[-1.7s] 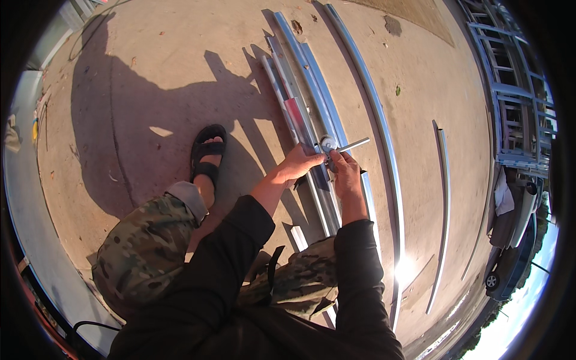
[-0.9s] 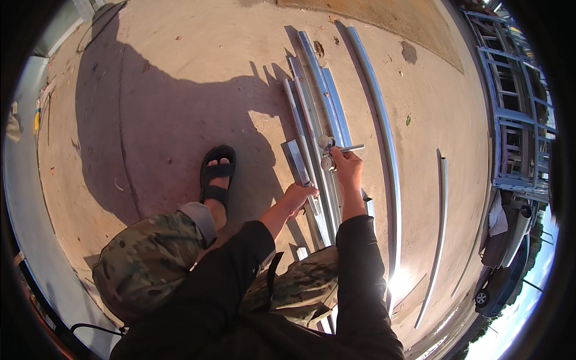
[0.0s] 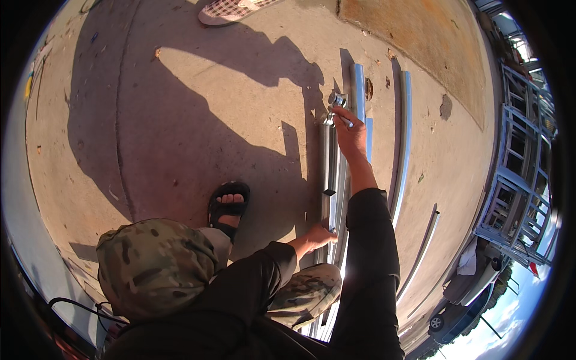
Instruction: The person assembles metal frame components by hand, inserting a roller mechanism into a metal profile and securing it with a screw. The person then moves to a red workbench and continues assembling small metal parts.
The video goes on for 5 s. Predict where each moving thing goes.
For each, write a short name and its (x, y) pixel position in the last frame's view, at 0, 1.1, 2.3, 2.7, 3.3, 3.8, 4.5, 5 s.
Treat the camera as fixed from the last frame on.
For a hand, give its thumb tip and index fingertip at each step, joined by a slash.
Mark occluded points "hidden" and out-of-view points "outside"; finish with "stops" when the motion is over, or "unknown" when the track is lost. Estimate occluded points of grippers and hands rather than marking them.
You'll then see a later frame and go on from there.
metal roller assembly with long bolt: (337, 110) (334, 132) (331, 167) (329, 168) (328, 169) (329, 170) (330, 165) (330, 166)
long silver metal track profile: (327, 247) (327, 250) (331, 235) (332, 232) (351, 235) (336, 243) (340, 234) (341, 235)
left hand: (339, 238)/(337, 231) (340, 238)/(335, 236) (335, 218)/(323, 216) (322, 174)/(320, 166) (323, 171)/(327, 168) (322, 168)/(329, 167) (327, 164)/(332, 162) (330, 169)/(335, 163)
right hand: (334, 116)/(332, 109) (335, 141)/(335, 134) (333, 173)/(336, 165) (335, 173)/(337, 167) (342, 219)/(347, 210) (319, 231)/(331, 230) (319, 219)/(333, 221) (319, 218)/(333, 220)

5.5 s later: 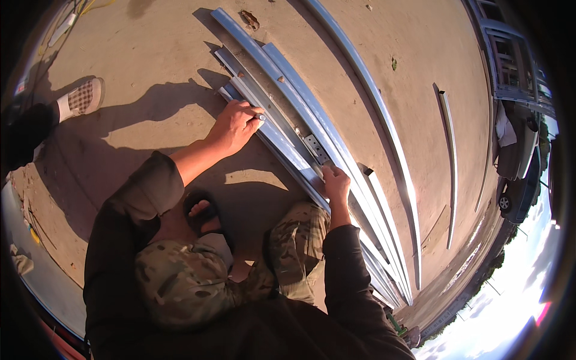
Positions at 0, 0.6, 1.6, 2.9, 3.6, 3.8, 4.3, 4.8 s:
metal roller assembly with long bolt: (257, 118) (259, 118) (262, 118) (267, 117) (271, 115) stops
small metal bracket with holes: (316, 149) (318, 143) (262, 173) (282, 135) (286, 129) stops
left hand: (256, 119)/(262, 110) (258, 120)/(263, 111) (262, 119)/(262, 116) (260, 119)/(267, 114) (265, 118)/(272, 114) stops
right hand: (324, 166)/(327, 168) (326, 146)/(326, 148) (275, 175)/(273, 170) (280, 149)/(288, 132) (279, 141)/(287, 124) stops

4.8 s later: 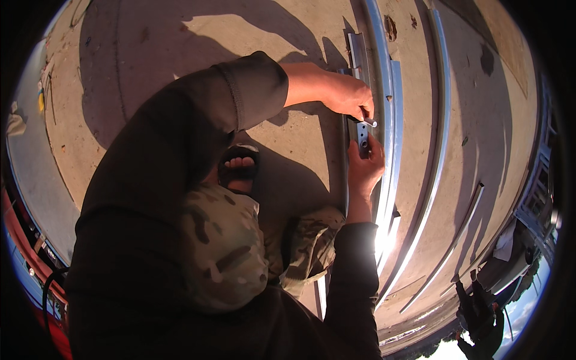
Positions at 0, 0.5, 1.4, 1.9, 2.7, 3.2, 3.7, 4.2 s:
metal roller assembly with long bolt: (366, 121) (367, 121) (366, 120) (365, 120) (365, 120) (363, 121) (358, 118) (350, 115)
small metal bracket with holes: (364, 139) (364, 140) (362, 139) (362, 139) (361, 140) (359, 139) (356, 139) (352, 135)
left hand: (360, 122)/(365, 122) (361, 123)/(365, 123) (360, 122)/(363, 122) (360, 122)/(363, 122) (358, 121)/(361, 121) (357, 121)/(359, 120) (353, 117)/(358, 117) (345, 114)/(352, 113)

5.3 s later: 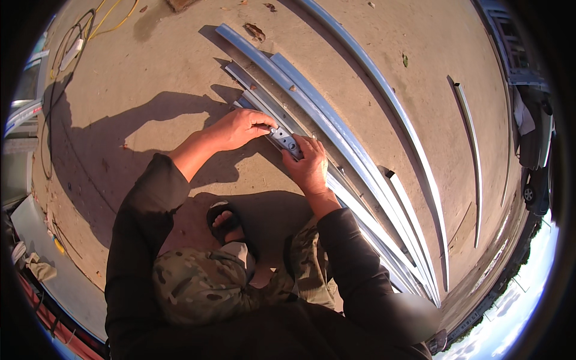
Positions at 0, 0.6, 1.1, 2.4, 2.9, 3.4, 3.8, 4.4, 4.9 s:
metal roller assembly with long bolt: (269, 128) (269, 128) (269, 128) (273, 129) (274, 129) (275, 128) (276, 124) (277, 125) (262, 109)
small metal bracket with holes: (286, 142) (289, 143) (289, 144) (292, 144) (294, 144) stops
left hand: (268, 130)/(271, 126) (269, 131)/(272, 126) (267, 131)/(272, 126) (269, 132)/(275, 126) (271, 133)/(274, 127) (271, 134)/(277, 128) (271, 128)/(277, 122) (272, 132)/(281, 125) (255, 108)/(259, 101)
right hand: (286, 152)/(295, 136) (288, 154)/(300, 138) (289, 155)/(300, 145) (291, 155)/(301, 143) stops

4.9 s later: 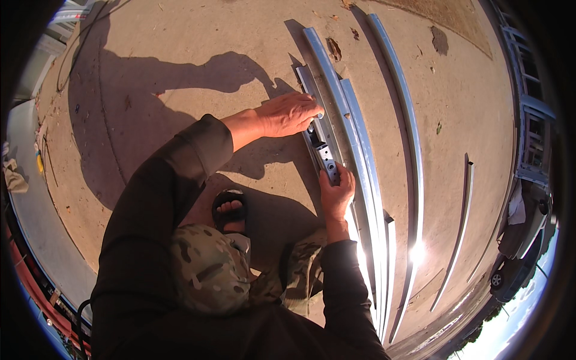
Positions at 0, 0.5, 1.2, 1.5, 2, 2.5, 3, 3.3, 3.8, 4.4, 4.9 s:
metal roller assembly with long bolt: (314, 121) (280, 75) (268, 130) (267, 132) (266, 129) (266, 129) (266, 129) (266, 129) (264, 130) (313, 329) hidden
small metal bracket with holes: (328, 164) (327, 163) (327, 160) (327, 156) (327, 149) (330, 151) (324, 182) (277, 208) (302, 186) (364, 266) hidden
left hand: (308, 118)/(315, 113) (280, 71)/(284, 64) (268, 135)/(271, 129) (270, 134)/(272, 128) (252, 149)/(253, 132) (246, 205)/(248, 198) (258, 214)/(256, 206) (281, 208)/(287, 207) (265, 133)/(261, 117) (331, 300)/(316, 298) unknown
right hand: (323, 173)/(335, 165) (323, 173)/(334, 164) (323, 174)/(336, 164) (324, 172)/(336, 162) (325, 168)/(335, 162) (329, 176)/(340, 171) (318, 195)/(330, 186) (272, 222)/(284, 209) (296, 203)/(307, 190) (367, 284)/(358, 265) unknown

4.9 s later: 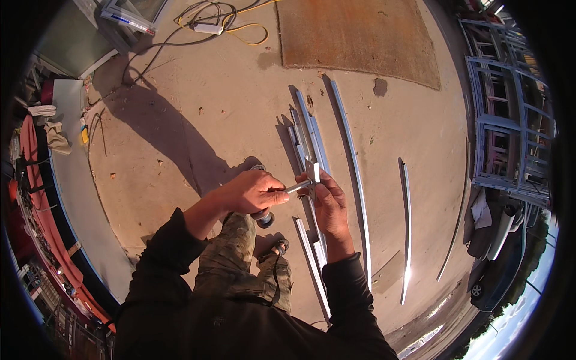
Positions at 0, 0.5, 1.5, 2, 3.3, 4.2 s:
metal roller assembly with long bolt: (270, 200) (208, 291) (107, 341) (88, 334) (61, 311) (71, 322)
small metal bracket with holes: (313, 177) (262, 256) (94, 320) (71, 308) (48, 292) (61, 308)
left hand: (288, 197)/(275, 200) (228, 282)/(226, 269) (105, 333)/(113, 333) (82, 324)/(87, 322) (56, 302)/(59, 300) (68, 316)/(69, 314)
right hand: (319, 186)/(311, 169) (272, 274)/(258, 244) (102, 322)/(86, 319) (73, 311)/(64, 302) (47, 290)/(47, 292) (60, 309)/(63, 308)

